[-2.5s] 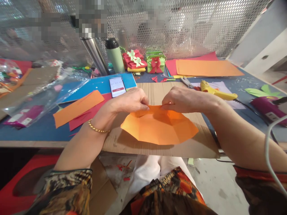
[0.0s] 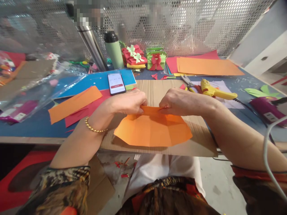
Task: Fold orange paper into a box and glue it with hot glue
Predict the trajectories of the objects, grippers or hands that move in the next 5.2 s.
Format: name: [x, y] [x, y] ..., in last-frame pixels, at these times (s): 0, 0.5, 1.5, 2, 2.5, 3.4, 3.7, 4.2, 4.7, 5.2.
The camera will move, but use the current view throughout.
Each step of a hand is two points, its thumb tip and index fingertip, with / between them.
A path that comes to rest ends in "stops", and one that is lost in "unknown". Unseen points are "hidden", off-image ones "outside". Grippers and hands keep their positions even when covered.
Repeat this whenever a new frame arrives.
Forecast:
creased orange paper: [153, 127] [153, 126] [155, 128] [154, 128] [157, 134] [158, 133] [157, 131] [152, 135] [156, 112] [151, 92]
left hand: [138, 112]/[136, 112] [135, 115]/[133, 113] [141, 113]/[138, 117] [137, 112]/[137, 117] [141, 116]/[141, 119] [144, 114]/[146, 119] [140, 114]/[140, 120] [148, 119]/[146, 120] [142, 97]/[140, 101] [138, 93]/[136, 95]
right hand: [164, 109]/[171, 115] [163, 110]/[171, 115] [163, 112]/[166, 114] [165, 112]/[167, 117] [161, 114]/[164, 117] [167, 112]/[166, 120] [167, 115]/[169, 117] [165, 115]/[166, 120] [158, 80]/[162, 91] [157, 84]/[155, 82]

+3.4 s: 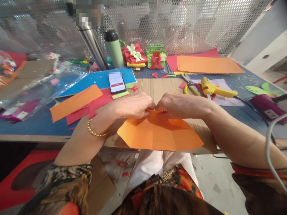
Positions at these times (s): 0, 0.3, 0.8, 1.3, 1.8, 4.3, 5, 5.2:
creased orange paper: [158, 131] [158, 129] [152, 133] [156, 110] [151, 91] [151, 98] stops
left hand: [145, 112]/[146, 117] [141, 112]/[140, 118] [148, 117]/[146, 118] [143, 95]/[140, 99] [139, 92]/[136, 93] [141, 89]/[145, 81] stops
right hand: [167, 110]/[166, 118] [167, 113]/[169, 115] [165, 113]/[166, 118] [158, 78]/[162, 89] [157, 82]/[155, 81] [158, 83]/[153, 84] [159, 84]/[148, 80] [161, 83]/[149, 79]

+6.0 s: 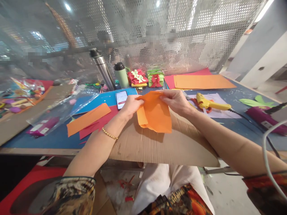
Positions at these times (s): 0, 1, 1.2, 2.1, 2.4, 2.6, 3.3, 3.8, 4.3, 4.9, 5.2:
creased orange paper: [154, 112] [157, 117] [158, 118] [163, 129] [164, 134] [164, 135] [164, 129] [164, 124] [166, 127] [166, 129] [166, 131]
left hand: [145, 102]/[149, 99] [153, 105]/[157, 97] [153, 95]/[153, 100] [157, 116]/[149, 116] [160, 119]/[151, 118] [159, 118]/[147, 117] [156, 115]/[142, 114] [154, 112]/[144, 113] [156, 112]/[148, 115] [154, 114]/[149, 116] [153, 113]/[150, 115]
right hand: [160, 98]/[151, 96] [163, 103]/[154, 102] [159, 105]/[153, 104] [152, 110]/[160, 112] [151, 115]/[164, 115] [151, 112]/[165, 114] [152, 108]/[165, 111] [155, 105]/[157, 106] [157, 108]/[157, 107] [159, 109]/[157, 111] [163, 107]/[158, 114]

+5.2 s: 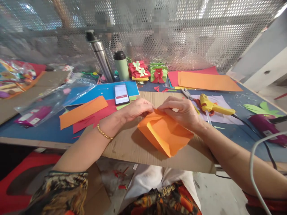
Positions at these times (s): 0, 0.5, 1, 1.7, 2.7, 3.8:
left hand: [152, 112]/[149, 114] [152, 113]/[149, 115] [155, 112]/[151, 116] [154, 112]/[146, 114] [159, 112]/[149, 116] [156, 112]/[152, 118]
right hand: [164, 107]/[158, 114] [164, 109]/[158, 116] [163, 110]/[157, 117] [160, 108]/[161, 115] [160, 110]/[162, 116] [158, 110]/[166, 119]

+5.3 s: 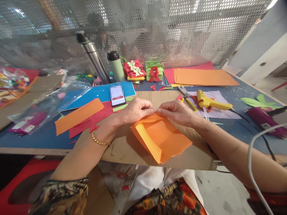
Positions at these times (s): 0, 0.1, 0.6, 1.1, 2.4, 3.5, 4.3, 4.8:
creased orange paper: [161, 137] [160, 137] [161, 139] [163, 140] [165, 138] [175, 141] [163, 110] [162, 118]
left hand: [155, 111]/[149, 116] [155, 111]/[148, 116] [155, 113]/[144, 116] [158, 116]/[151, 119] [157, 110]/[150, 116] [161, 126]/[147, 126] [157, 109]/[153, 109] [159, 116]/[158, 116]
right hand: [154, 109]/[167, 117] [156, 106]/[167, 116] [153, 113]/[161, 119] [157, 112]/[162, 119] [156, 114]/[162, 120] [161, 103]/[169, 115] [166, 100]/[168, 99] [159, 102]/[168, 105]

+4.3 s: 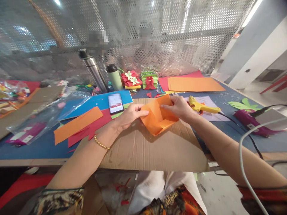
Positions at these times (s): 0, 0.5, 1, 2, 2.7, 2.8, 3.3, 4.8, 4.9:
creased orange paper: [159, 115] [158, 123] [159, 123] [159, 127] [159, 130] [160, 130] [158, 133] [155, 133] [155, 134]
left hand: [153, 114]/[150, 115] [154, 121]/[154, 121] [153, 119]/[156, 118] [155, 110]/[154, 119] [153, 115]/[152, 120] [154, 116]/[159, 116] [152, 116]/[151, 120] [153, 113]/[148, 119] [154, 113]/[148, 120]
right hand: [161, 106]/[163, 105] [154, 108]/[163, 111] [153, 109]/[158, 109] [153, 110]/[163, 114] [156, 110]/[160, 112] [156, 111]/[160, 113] [154, 113]/[158, 116] [155, 107]/[160, 115] [153, 109]/[162, 118]

